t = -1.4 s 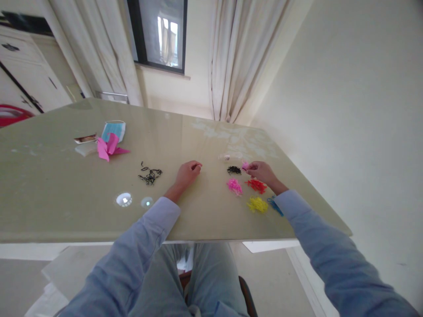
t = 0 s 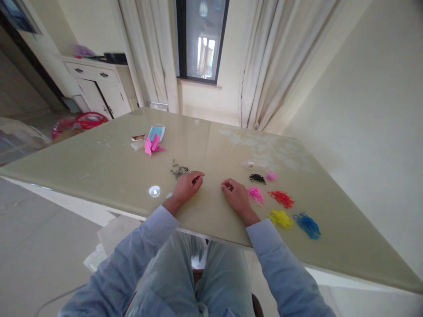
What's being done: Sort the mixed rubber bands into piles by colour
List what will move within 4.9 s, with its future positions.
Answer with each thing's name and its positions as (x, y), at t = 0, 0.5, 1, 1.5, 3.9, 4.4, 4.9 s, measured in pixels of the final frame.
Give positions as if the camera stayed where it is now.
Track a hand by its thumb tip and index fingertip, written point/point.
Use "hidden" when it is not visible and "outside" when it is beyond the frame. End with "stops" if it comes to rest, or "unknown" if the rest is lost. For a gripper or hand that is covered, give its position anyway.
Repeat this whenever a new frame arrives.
black rubber band: (176, 166) (176, 166) (175, 164) (175, 165) (274, 171) (256, 174) hidden
left hand: (201, 176)/(205, 176) (171, 163)/(172, 164) (172, 163)/(172, 164) (171, 164)/(172, 163) (270, 170)/(266, 174) (252, 172)/(252, 175) (247, 174)/(251, 175)

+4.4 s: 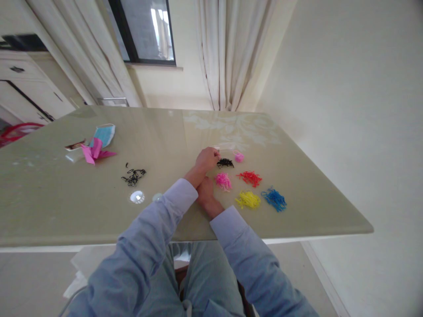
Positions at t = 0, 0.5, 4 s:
black rubber band: (126, 165) (126, 165) (134, 156)
left hand: (218, 158)/(219, 160) (213, 160)/(217, 162) (180, 185)/(183, 187)

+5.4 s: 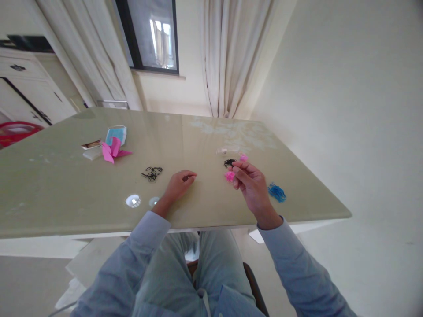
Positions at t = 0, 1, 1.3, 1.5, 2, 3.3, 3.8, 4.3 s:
black rubber band: (229, 165) (237, 165) (239, 160) (238, 160) hidden hidden hidden hidden
left hand: (194, 176)/(196, 177) (195, 177)/(197, 178) (194, 177)/(197, 178) (194, 176)/(196, 177) (194, 177)/(197, 177) (139, 176)/(145, 175) (143, 174)/(146, 175) (143, 174)/(143, 175)
right hand: (234, 168)/(234, 165) (243, 164)/(241, 162) (241, 159)/(241, 159) (239, 161)/(238, 160) (234, 158)/(232, 161) (196, 175)/(195, 180) stops

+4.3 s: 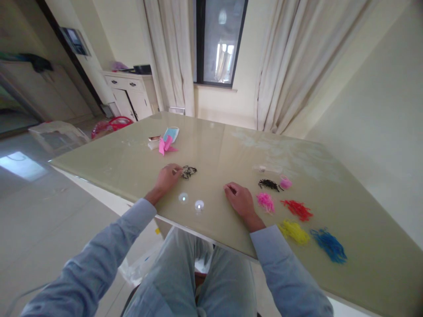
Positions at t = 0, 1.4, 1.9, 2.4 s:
black rubber band: (183, 169) (262, 179) (274, 179) (272, 183)
left hand: (182, 170)/(182, 171) (263, 183)/(258, 179) (272, 177)/(275, 179) (269, 183)/(272, 186)

